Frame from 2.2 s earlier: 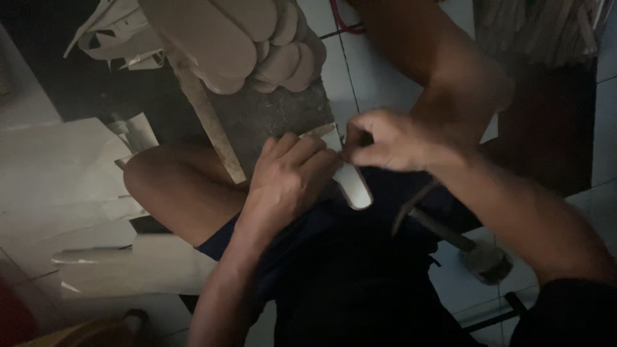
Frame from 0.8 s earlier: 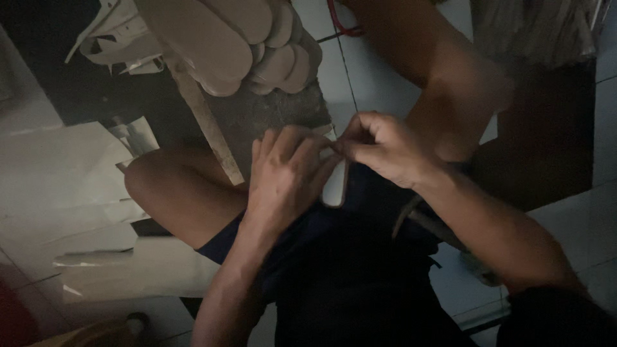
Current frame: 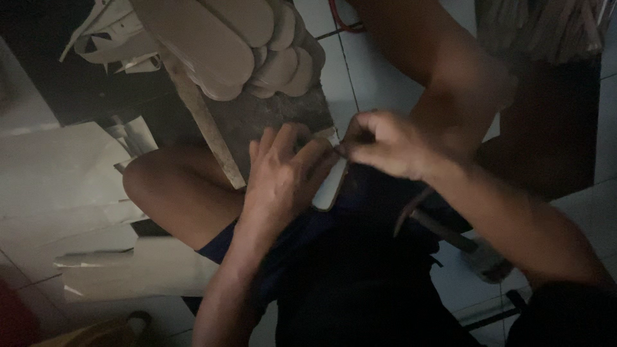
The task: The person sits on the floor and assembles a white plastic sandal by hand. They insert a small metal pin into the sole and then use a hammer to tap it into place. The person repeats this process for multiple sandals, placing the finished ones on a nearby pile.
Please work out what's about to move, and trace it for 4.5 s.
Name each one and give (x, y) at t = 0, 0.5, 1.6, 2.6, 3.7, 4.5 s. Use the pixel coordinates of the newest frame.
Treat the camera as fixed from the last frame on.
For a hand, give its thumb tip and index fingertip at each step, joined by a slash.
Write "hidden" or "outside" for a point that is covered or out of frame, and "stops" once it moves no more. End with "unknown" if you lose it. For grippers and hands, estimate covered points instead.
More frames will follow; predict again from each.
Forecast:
small white insole with brown edging: (331, 179) (330, 179) (330, 176) (328, 169) (327, 170) (322, 168)
left hand: (333, 160)/(321, 148) (333, 159)/(326, 147) (334, 158)/(326, 150) (327, 161)/(327, 154) (319, 176)/(329, 160) (311, 182)/(319, 157)
right hand: (346, 153)/(351, 153) (341, 149)/(346, 151) (342, 149)/(347, 151) (341, 150)/(344, 150) (339, 156)/(356, 151) (376, 150)/(384, 143)

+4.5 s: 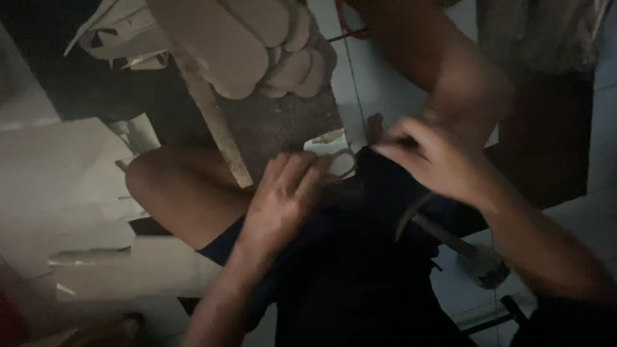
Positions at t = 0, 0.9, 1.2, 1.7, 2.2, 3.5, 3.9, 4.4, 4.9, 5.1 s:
small white insole with brown edging: (330, 168) (338, 165) (335, 166) (335, 166) (327, 160) (328, 162) (330, 164) (313, 152) (310, 146) (309, 147)
metal hammer with dark handle: (432, 228) (415, 196) (410, 183) (398, 171) (413, 148) (405, 162) (386, 164) (414, 154) (398, 178) (385, 184)
left hand: (318, 181)/(327, 156) (332, 185)/(330, 169) (337, 182)/(331, 178) (342, 181)/(330, 181) (332, 189)/(336, 167) (337, 190)/(340, 169) (339, 191)/(340, 170) (304, 180)/(311, 156) (303, 176)/(313, 149) (304, 176)/(313, 150)
right hand: (382, 152)/(389, 145) (386, 196)/(395, 172) (376, 182)/(381, 154) (367, 183)/(370, 155) (390, 170)/(397, 152) (377, 175)/(386, 141) (374, 185)/(384, 154) (394, 173)/(407, 136) (375, 192)/(382, 163) (370, 198)/(380, 171)

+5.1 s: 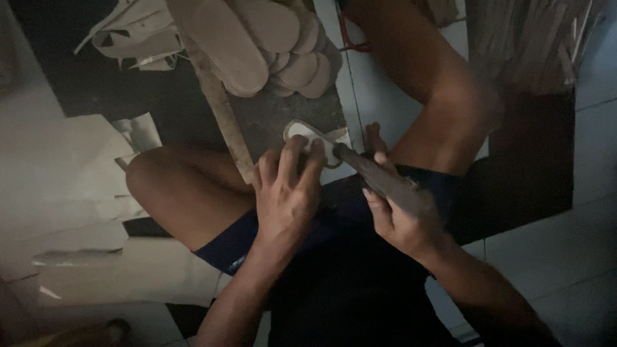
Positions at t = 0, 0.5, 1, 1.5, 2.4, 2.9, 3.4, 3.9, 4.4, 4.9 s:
small white insole with brown edging: (313, 144) (315, 141) (314, 145) (328, 164) (360, 201) (499, 126) hidden hidden hidden hidden
metal hammer with dark handle: (384, 181) (386, 195) (382, 206) (431, 225) (421, 250) stops
small insole with tan covering and white underside: (231, 46) (231, 46) (231, 46) (231, 46) (231, 46) (231, 46) (242, 65) (271, 171) (326, 181) (335, 172)
left hand: (307, 172)/(317, 147) (310, 166)/(317, 144) (304, 165)/(313, 140) (330, 190)/(324, 165) (358, 219)/(365, 201) (261, 110)/(266, 78) (235, 98)/(273, 50) (216, 185)/(235, 156) (327, 195)/(330, 168) (324, 178)/(329, 153)
right hand: (369, 194)/(379, 169) (374, 201)/(384, 174) (362, 205)/(360, 173) (429, 249)/(417, 220) (381, 237)/(376, 208) (509, 134)/(519, 133) (455, 175)/(468, 152) (438, 180)/(451, 156) (353, 166)/(341, 139) (352, 160)/(342, 147)

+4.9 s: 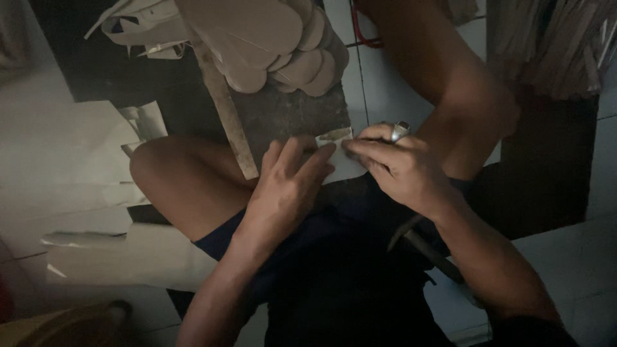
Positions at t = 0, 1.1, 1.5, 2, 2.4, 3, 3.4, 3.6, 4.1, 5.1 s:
small insole with tan covering and white underside: (339, 166) (365, 158) (370, 151) (366, 164) (367, 174) (361, 177) (362, 177) (365, 178) stops
left hand: (329, 171)/(335, 146) (342, 167)/(355, 151) (344, 171)/(356, 152) (340, 165)/(350, 155) (348, 167)/(346, 153) (349, 165)/(341, 154) (349, 163)/(341, 156) (347, 163)/(339, 155) (349, 162)/(340, 155) (348, 166)/(340, 160)
right hand: (358, 155)/(349, 142) (363, 140)/(363, 140) (367, 131)/(366, 136) (365, 158)/(366, 150) (360, 159)/(365, 161) (361, 165)/(364, 162) (360, 163)/(362, 161) (362, 162)/(363, 163) (362, 163)/(362, 161) (368, 169)/(368, 164)

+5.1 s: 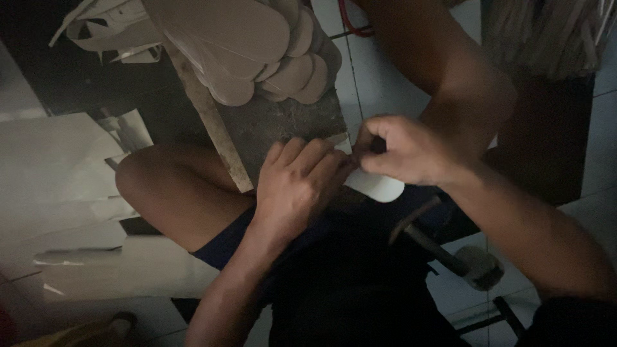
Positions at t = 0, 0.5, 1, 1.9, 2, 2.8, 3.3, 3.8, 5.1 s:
small insole with tan covering and white underside: (366, 180) (363, 181) (361, 181) (357, 187) (357, 186) (349, 189) (344, 191) (339, 194) (333, 195)
right hand: (366, 164)/(366, 159) (364, 162)/(361, 159) (356, 159)/(361, 160) (351, 160)/(357, 160) (353, 162)/(359, 159) (359, 162)/(364, 158) (349, 163)/(353, 162) (363, 165)/(364, 159) (363, 167)/(365, 162)

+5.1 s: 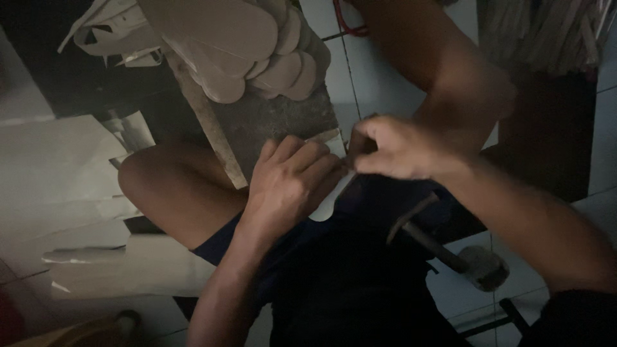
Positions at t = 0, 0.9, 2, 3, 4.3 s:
small insole with tan covering and white underside: (331, 193) (330, 190) (334, 188) (345, 169) (329, 166)
left hand: (340, 171)/(335, 163) (338, 174)/(333, 167) (329, 182)/(339, 172) (332, 176)/(345, 156) (299, 181)/(321, 157)
right hand: (362, 165)/(364, 160) (352, 163)/(354, 162) (347, 165)/(360, 164) (351, 135)/(351, 142) (336, 144)/(345, 122)

